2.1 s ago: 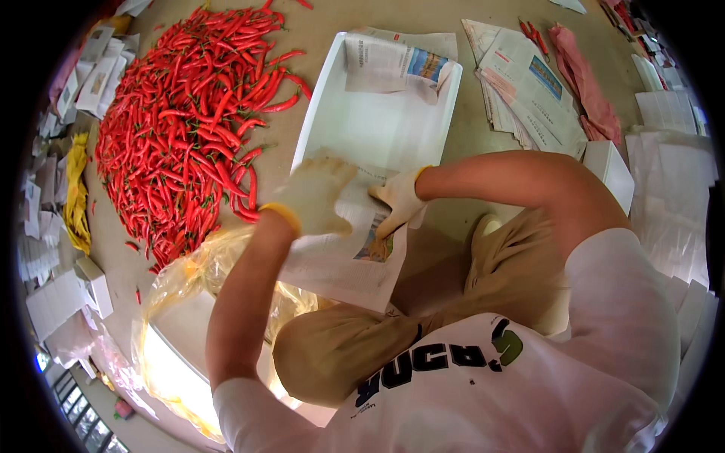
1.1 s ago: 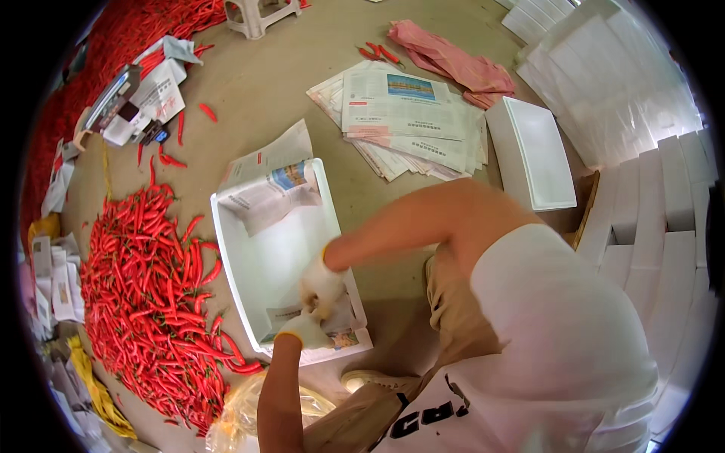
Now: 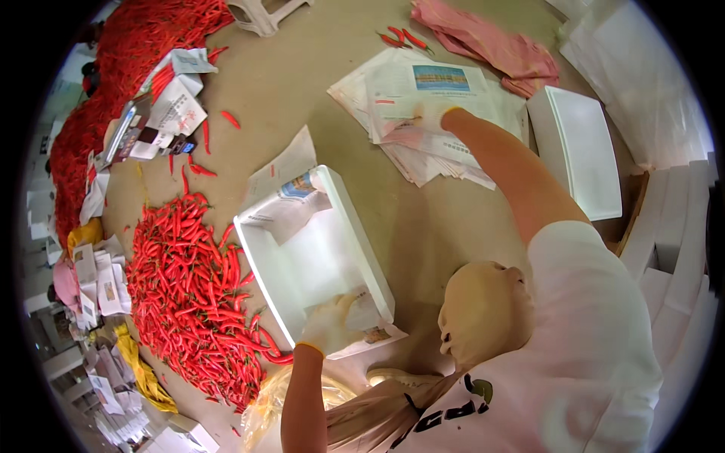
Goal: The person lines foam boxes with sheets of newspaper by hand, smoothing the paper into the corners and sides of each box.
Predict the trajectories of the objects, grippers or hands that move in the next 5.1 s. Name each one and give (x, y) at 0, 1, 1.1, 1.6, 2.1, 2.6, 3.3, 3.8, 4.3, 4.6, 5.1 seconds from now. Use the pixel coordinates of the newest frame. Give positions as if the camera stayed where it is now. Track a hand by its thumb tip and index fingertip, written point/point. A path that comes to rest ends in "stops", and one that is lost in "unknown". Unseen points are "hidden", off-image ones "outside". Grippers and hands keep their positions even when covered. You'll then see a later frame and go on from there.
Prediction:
folded newspaper sheet with orange photo: (357, 326) (344, 336) stops
newspaper sheet with red masthead and blue advert: (428, 104) (283, 322) (293, 330) (312, 327) (296, 262) (419, 195) (448, 229) (453, 240) (454, 242) (453, 245) (446, 253)
left hand: (358, 330)/(351, 295) (243, 318)/(248, 314) (241, 319)/(247, 313) (264, 305)/(269, 299) (251, 312)/(253, 309) (342, 236)/(342, 235) (399, 230)/(400, 230) (410, 254)/(396, 221) stops
right hand: (414, 117)/(414, 113) (263, 280)/(261, 248) (262, 318)/(259, 282) (276, 337)/(285, 288) (332, 164)/(337, 161) (510, 77)/(520, 67) (423, 235)/(431, 234) (395, 206)/(410, 203) (403, 203)/(414, 200) (402, 203)/(412, 201) (400, 205)/(407, 205)

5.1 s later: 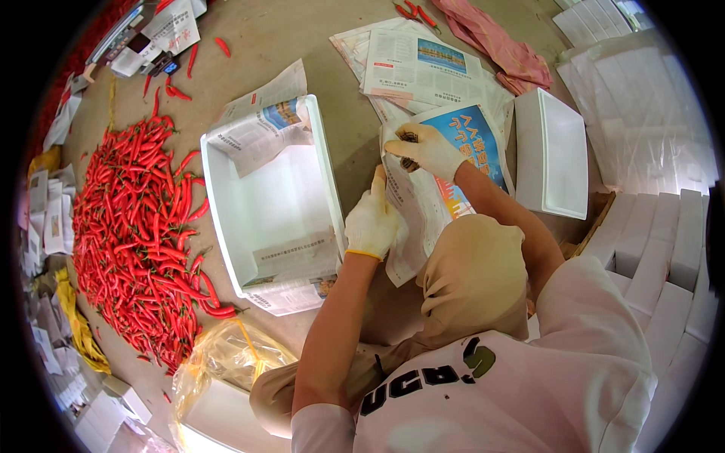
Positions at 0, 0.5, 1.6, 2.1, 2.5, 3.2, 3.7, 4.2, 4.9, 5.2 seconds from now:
newspaper sheet with red masthead and blue advert: (443, 183) (433, 182) (584, 195) (228, 412) stops
newspaper sheet with landscape photos: hidden hidden (488, 117) (466, 145) (445, 144) (372, 48) (209, 108) (153, 174) (190, 228) (167, 240)
right hand: (388, 144)/(393, 149) (404, 153)/(409, 153) (628, 185)/(633, 174) (473, 161)/(486, 164) (465, 122)/(468, 125) outside unknown

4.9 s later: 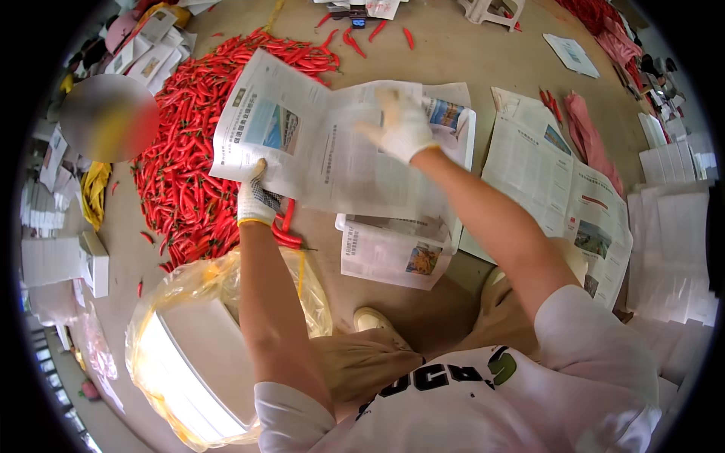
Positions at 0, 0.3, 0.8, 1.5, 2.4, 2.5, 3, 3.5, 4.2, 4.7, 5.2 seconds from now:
newspaper sheet with landscape photos: (334, 142) (328, 128) (374, 66) (357, 132) (365, 148) (360, 150) (367, 158) (377, 163) (369, 168) stops
left hand: (261, 158)/(264, 153) (254, 97)/(264, 89) (253, 120)/(281, 124) (294, 153)/(299, 147) (272, 157)/(290, 152) (278, 160)/(287, 155) (308, 209)/(312, 212) (302, 200)/(302, 220) (378, 172)/(379, 142) (412, 232)/(399, 183) (409, 237)/(411, 195)
right hand: (359, 122)/(378, 86) (300, 149)/(313, 110) outside (383, 33)/(401, 21) (420, 172)/(425, 170) (425, 171)/(433, 168) (445, 164)/(450, 149) (408, 198)/(417, 182) (392, 151)/(386, 131) (393, 152)/(390, 137) (398, 149)/(393, 130)

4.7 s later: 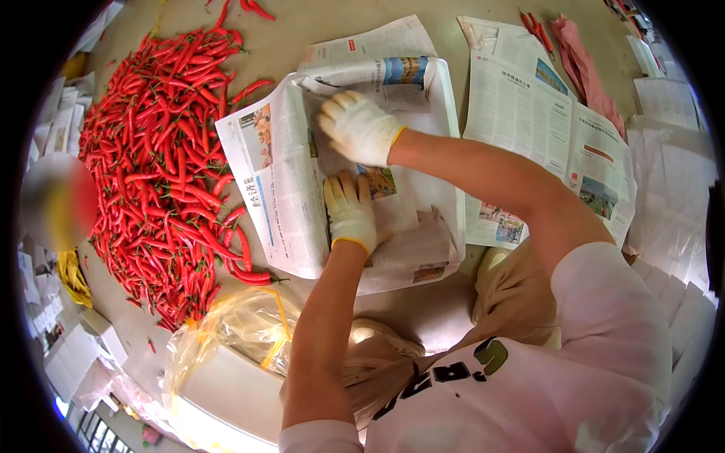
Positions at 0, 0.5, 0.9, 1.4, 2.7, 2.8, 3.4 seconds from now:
newspaper sheet with red masthead and blue advert: (549, 147) (549, 147) (549, 147) (549, 147) (549, 147) (549, 147) (541, 180)
newspaper sheet with landscape photos: (312, 176) (318, 169) (314, 173) (324, 172) (310, 160) (314, 160) (350, 175)
left hand: (388, 230)/(360, 174) (386, 241)/(378, 190) (405, 228)/(403, 218) (412, 225)/(409, 222) (381, 199)/(356, 166) (382, 200)/(359, 165) (358, 170)/(344, 151)
right hand: (342, 139)/(332, 120) (348, 133)/(334, 112) (344, 133)/(333, 115) (335, 146)/(332, 129) (323, 149)/(318, 122) (326, 151)/(323, 127) (591, 188)/(605, 179)

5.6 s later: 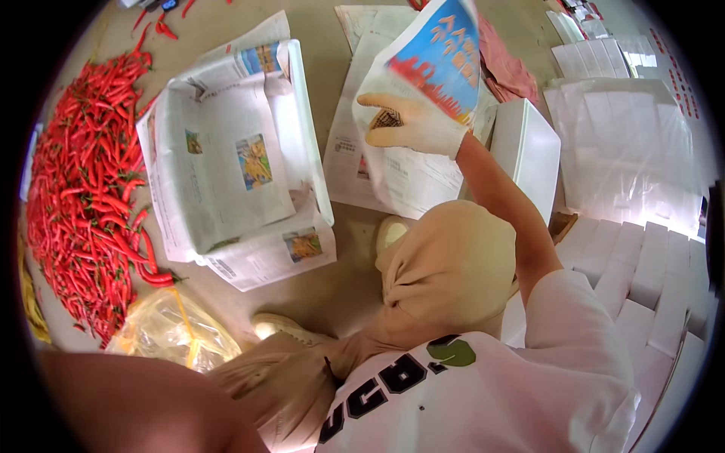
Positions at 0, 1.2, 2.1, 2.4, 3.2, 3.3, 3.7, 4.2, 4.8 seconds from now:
newspaper sheet with red masthead and blue advert: (417, 119) (451, 58) (279, 136) (280, 135) (291, 150) stops
right hand: (381, 130)/(373, 95) (464, 25)/(452, 13) (382, 99)/(402, 72) (374, 152)/(386, 154) (266, 150)/(250, 110) (264, 148)/(244, 109) (253, 155)/(234, 107) (261, 134)/(247, 111) (297, 140)/(311, 82)

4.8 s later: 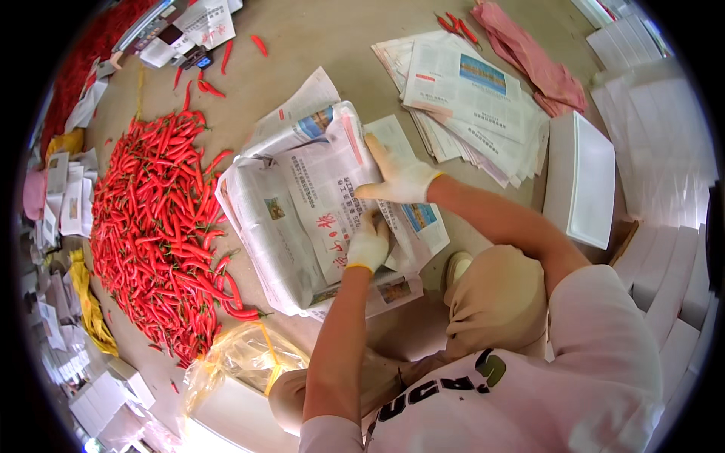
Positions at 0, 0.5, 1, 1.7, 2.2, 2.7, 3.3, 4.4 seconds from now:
white foam box: (317, 210) (317, 210) (317, 210) (317, 210) (317, 210) (317, 210) (331, 234) (260, 97)
folded newspaper sheet with orange photo: (392, 291) (392, 291) (392, 291) (392, 291) (392, 291) (392, 291) (392, 291) (249, 173)
newspaper sheet with red masthead and blue advert: (360, 198) (358, 192) (359, 192) (374, 196) (368, 192) (357, 193) (365, 210) (315, 93)
newspaper sheet with landscape photos: (264, 232) (264, 232) (264, 232) (264, 232) (264, 232) (264, 232) (264, 232) (214, 101)
left hand: (378, 221)/(372, 212) (367, 227)/(369, 215) (396, 249)/(382, 226) (412, 247)/(390, 213) (413, 241)/(390, 211) (396, 234)/(385, 211) (366, 213)/(349, 186) (324, 313)/(314, 281)
right hand: (364, 198)/(368, 138) (431, 253)/(415, 236) (442, 243)/(429, 212) (357, 168)/(369, 130) (399, 230)/(392, 180) (403, 237)/(413, 196) (405, 253)/(411, 232) (490, 135)/(496, 124)

